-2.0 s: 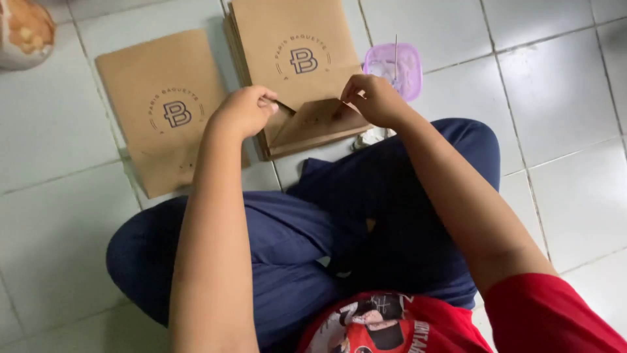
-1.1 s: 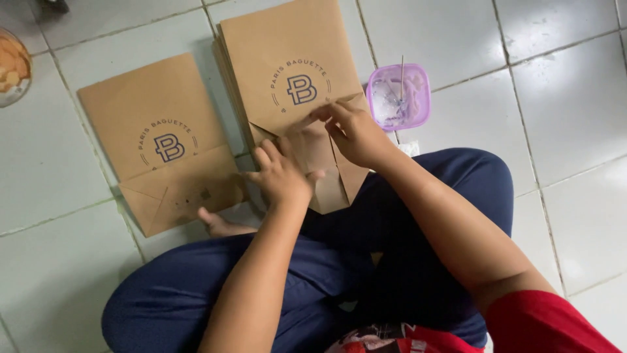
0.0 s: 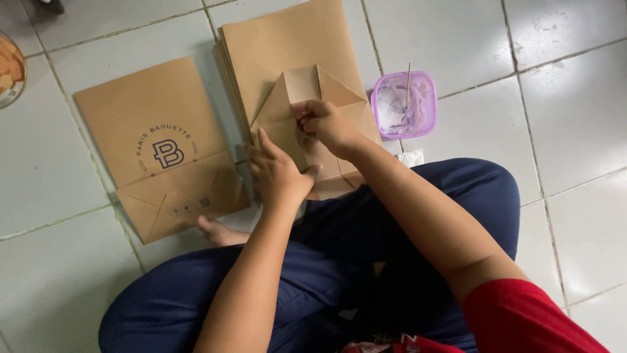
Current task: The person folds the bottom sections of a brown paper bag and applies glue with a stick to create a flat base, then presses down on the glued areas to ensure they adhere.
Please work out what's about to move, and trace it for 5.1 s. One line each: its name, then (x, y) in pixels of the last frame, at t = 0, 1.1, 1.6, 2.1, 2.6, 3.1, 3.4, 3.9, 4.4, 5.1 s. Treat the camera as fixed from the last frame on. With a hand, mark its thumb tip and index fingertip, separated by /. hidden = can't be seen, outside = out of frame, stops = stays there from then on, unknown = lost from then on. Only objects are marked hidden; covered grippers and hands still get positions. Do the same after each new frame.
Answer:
left hand: (316, 170)/(258, 130) (270, 175)/(242, 148) (263, 190)/(236, 149) (271, 186)/(241, 150) (275, 185)/(239, 153) (271, 186)/(240, 151) (266, 186)/(242, 153) (273, 184)/(238, 153) (276, 181)/(237, 154) (259, 150)/(245, 135)
right hand: (306, 133)/(290, 115) (280, 194)/(264, 157) (280, 193)/(266, 164) (328, 183)/(289, 134) (323, 182)/(286, 134) (324, 182)/(289, 135) (325, 182)/(288, 134) (323, 181)/(288, 135) (324, 179)/(288, 134) (436, 88)/(440, 67)

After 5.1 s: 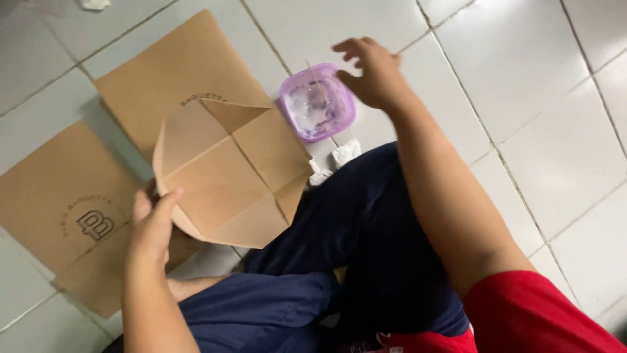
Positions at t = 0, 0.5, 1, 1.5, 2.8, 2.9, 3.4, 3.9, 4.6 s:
brown paper bag: (206, 137) (207, 137) (207, 138) (206, 138) (204, 135) (200, 137) (199, 137) (196, 139) (193, 139)
thin glue applicator stick: (315, 82) (318, 91) (310, 94) (309, 110) (232, 146) (211, 164) (185, 181) (182, 193) (190, 209)
left hand: (177, 192)/(164, 178) (174, 197)/(154, 176) (175, 197)/(155, 175) (174, 197)/(155, 176) (167, 186)/(155, 160) (165, 186)/(155, 161) (173, 184)/(156, 160) (167, 187)/(150, 162) (166, 187)/(148, 163)
right hand: (338, 74)/(335, 52) (309, 79)/(310, 78) (307, 83)/(314, 84) (305, 101)/(311, 94) (239, 117)/(242, 113) (210, 137)/(217, 134) (182, 172)/(178, 168) (182, 186)/(179, 184) (187, 206)/(188, 204)

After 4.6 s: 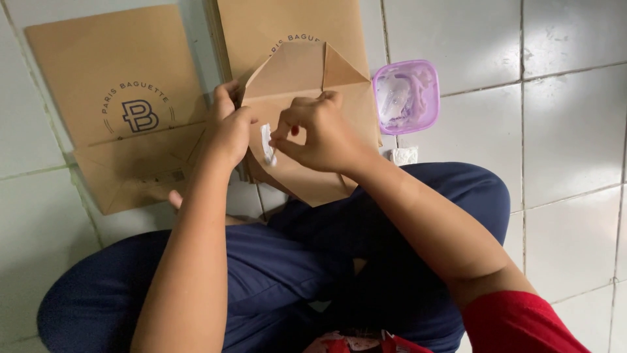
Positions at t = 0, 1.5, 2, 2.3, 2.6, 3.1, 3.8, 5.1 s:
thin glue applicator stick: (275, 146) (270, 118) (274, 116) (276, 132) (276, 146) (286, 156) (320, 117) (320, 154)
right hand: (276, 142)/(281, 140) (273, 118)/(273, 116) (278, 116)/(281, 115) (277, 130)/(281, 133) (277, 147)/(278, 143) (286, 154)/(287, 150) (324, 127)/(330, 132) (322, 152)/(327, 151)

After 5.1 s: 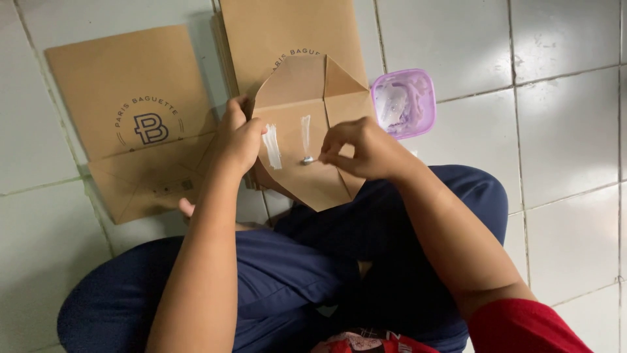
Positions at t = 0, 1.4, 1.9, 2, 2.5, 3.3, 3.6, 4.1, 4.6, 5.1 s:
thin glue applicator stick: (320, 159) (313, 122) (317, 139) (319, 156) (319, 159) (317, 125) (318, 123) (311, 124) (311, 116) (314, 114)
right hand: (322, 156)/(326, 156) (318, 121)/(322, 121) (321, 138)/(326, 138) (322, 150)/(328, 153) (320, 155)/(329, 154) (320, 125)/(326, 123) (321, 112)/(328, 115) (316, 107)/(319, 114) (322, 98)/(324, 103) (324, 99)/(331, 102)

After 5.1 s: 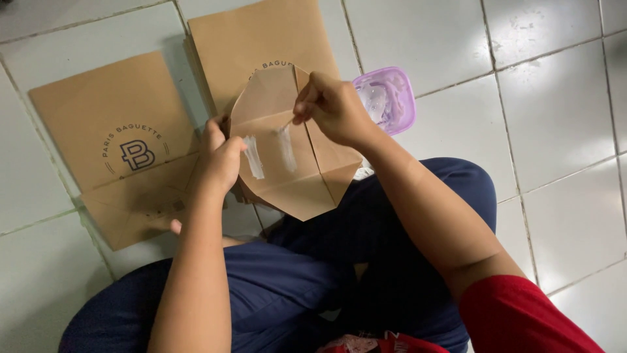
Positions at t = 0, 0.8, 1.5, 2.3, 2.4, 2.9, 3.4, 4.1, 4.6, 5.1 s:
thin glue applicator stick: (292, 122) (294, 149) (411, 73) (393, 105) stops
right hand: (298, 107)/(304, 109) (298, 136)/(302, 140) (409, 67)/(422, 70) (316, 133)/(314, 92) (309, 156)/(296, 108) (310, 176)/(272, 114) (308, 174)/(272, 111) (308, 175)/(272, 113) (308, 175)/(271, 111) (308, 175)/(278, 105)

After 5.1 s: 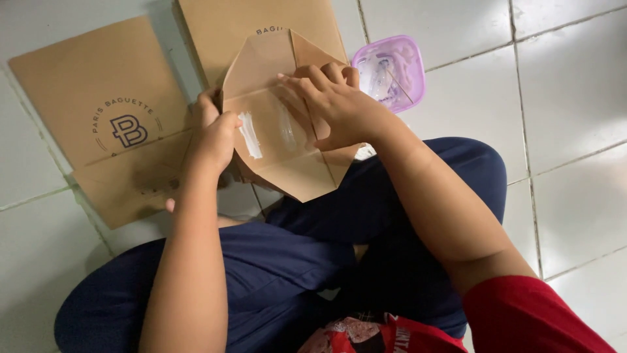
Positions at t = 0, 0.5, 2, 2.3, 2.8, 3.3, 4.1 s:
left hand: (233, 119)/(221, 94) (241, 130)/(220, 90) (236, 107)/(202, 74) (225, 111)/(197, 88) (227, 110)/(210, 86) (230, 114)/(216, 88) (223, 109)/(205, 85)
right hand: (311, 156)/(279, 80) (315, 158)/(280, 93) (289, 122)/(274, 85) (264, 172)/(249, 157) (262, 155)/(243, 137) (264, 126)/(250, 104) (270, 130)/(262, 98)

